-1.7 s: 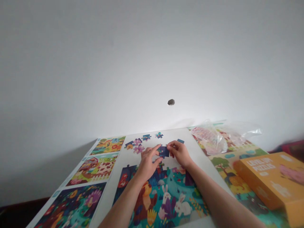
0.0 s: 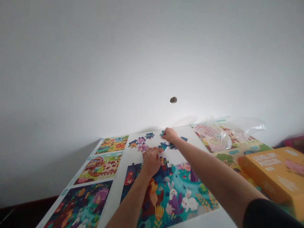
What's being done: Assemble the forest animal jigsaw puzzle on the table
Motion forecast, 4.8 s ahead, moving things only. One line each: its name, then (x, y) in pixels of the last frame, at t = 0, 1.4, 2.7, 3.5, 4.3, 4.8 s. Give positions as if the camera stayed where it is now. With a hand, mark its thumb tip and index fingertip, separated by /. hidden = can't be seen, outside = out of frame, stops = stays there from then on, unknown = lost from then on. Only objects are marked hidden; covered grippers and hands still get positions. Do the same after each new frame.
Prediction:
teal and navy patterned puzzle piece: (162, 134) (169, 153) (167, 156) (168, 158) stops
left hand: (156, 155)/(164, 151) (165, 154)/(168, 151) (161, 155)/(169, 153) (167, 161)/(172, 156) (167, 160)/(171, 155) (151, 153)/(149, 147)
right hand: (163, 137)/(164, 133) (171, 153)/(170, 154) (170, 159)/(170, 155) (170, 161)/(172, 152) (179, 141)/(182, 148) (178, 143)/(181, 150)

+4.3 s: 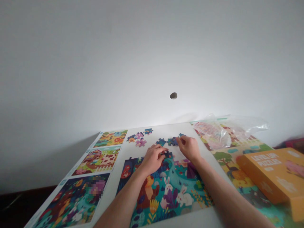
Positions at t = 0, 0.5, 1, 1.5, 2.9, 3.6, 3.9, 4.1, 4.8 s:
pink puzzle piece: (141, 143) (141, 142) (147, 145) (149, 145) (176, 154) stops
left hand: (164, 155)/(169, 151) (149, 149)/(147, 143) (148, 148)/(145, 146) (150, 145)/(148, 139) (161, 158)/(175, 161) (161, 159)/(177, 160) (161, 160)/(177, 160) stops
right hand: (177, 138)/(180, 144) (176, 140)/(179, 147) (176, 139)/(180, 147) (175, 140)/(176, 145) (178, 150)/(179, 151) (177, 151)/(177, 149) (177, 152)/(178, 149) (177, 152)/(180, 150) (177, 153)/(182, 151)

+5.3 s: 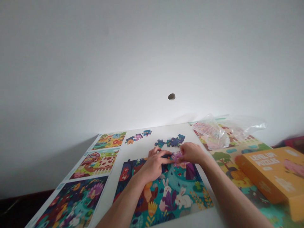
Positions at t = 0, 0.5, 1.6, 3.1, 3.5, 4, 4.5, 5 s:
partly assembled forest puzzle: (163, 189) (163, 189) (155, 191) (150, 188) stops
pink puzzle piece: (177, 156) (178, 156) (175, 158) (171, 160) stops
pink and purple puzzle piece: (139, 137) (139, 137) (139, 137) (141, 135) (168, 145) (169, 151) (174, 153) (177, 155)
left hand: (160, 163)/(176, 164) (160, 164)/(175, 165) (165, 168)/(167, 152) (145, 135)/(145, 127) (165, 144)/(165, 140) (167, 147)/(167, 145) (169, 154)/(172, 149) (172, 163)/(176, 153)
right hand: (179, 161)/(184, 155) (178, 152)/(180, 149) (174, 155)/(177, 155) (173, 140)/(175, 145) (169, 143)/(172, 152) (170, 148)/(170, 146) (179, 152)/(179, 151) (181, 154)/(182, 153)

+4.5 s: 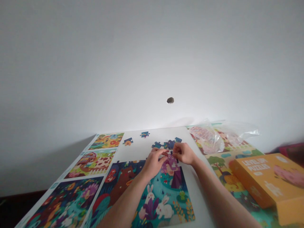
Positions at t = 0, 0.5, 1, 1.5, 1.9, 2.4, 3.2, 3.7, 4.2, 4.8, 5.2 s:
partly assembled forest puzzle: (144, 191) (144, 191) (144, 191) (144, 191) (144, 191) (144, 191) (146, 191) (154, 193) (164, 194) stops
pink and purple puzzle piece: (171, 156) (173, 158) (173, 158) (174, 159) (173, 160) (170, 159) (176, 160) (181, 160) (186, 161) (191, 162) (191, 162)
left hand: (166, 157)/(169, 151) (168, 165)/(172, 156) (168, 165)/(173, 157) (169, 165)/(173, 157) (169, 165)/(175, 162) (167, 165)/(171, 171) (176, 208)/(179, 167) (190, 207)/(185, 163) (207, 210)/(199, 166) (179, 173)/(187, 174) (133, 153)/(140, 148)
right hand: (175, 155)/(175, 154) (177, 157)/(178, 156) (174, 160)/(177, 156) (175, 161)/(175, 155) (176, 163)/(175, 157) (175, 160)/(177, 152) (175, 156)/(178, 150) (180, 145)/(178, 144) (176, 144)/(175, 144) (178, 138)/(176, 139) (170, 140)/(169, 142)

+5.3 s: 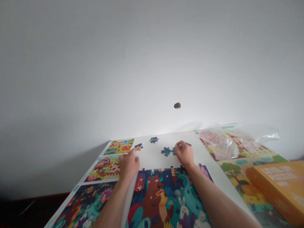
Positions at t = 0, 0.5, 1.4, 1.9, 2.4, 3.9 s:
orange and navy puzzle piece: (139, 147) (143, 151) (161, 160) (162, 163) stops
left hand: (137, 156)/(140, 149) (143, 155)/(143, 154) (157, 160)/(160, 155) (159, 163)/(161, 156) (159, 163)/(161, 157) (156, 164)/(161, 159)
right hand: (178, 145)/(177, 147) (175, 145)/(175, 147) (162, 159)/(165, 161) (163, 159)/(167, 162) (162, 159)/(164, 158) (170, 154)/(167, 150)

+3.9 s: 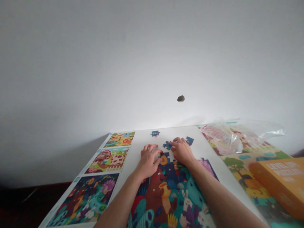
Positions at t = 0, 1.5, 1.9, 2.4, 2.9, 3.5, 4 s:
teal puzzle piece: (168, 145) (161, 151) (160, 149) (158, 153) (157, 156) stops
left hand: (158, 158)/(162, 153) (157, 150)/(158, 143) (157, 149)/(157, 148) (154, 149)/(157, 147) (150, 153)/(153, 152) (151, 153)/(153, 154) (156, 156)/(156, 152)
right hand: (172, 148)/(169, 144) (166, 151)/(163, 147) (164, 153)/(168, 156) (164, 153)/(164, 153) (165, 152)/(162, 151) (168, 150)/(164, 150) (168, 150)/(164, 150)

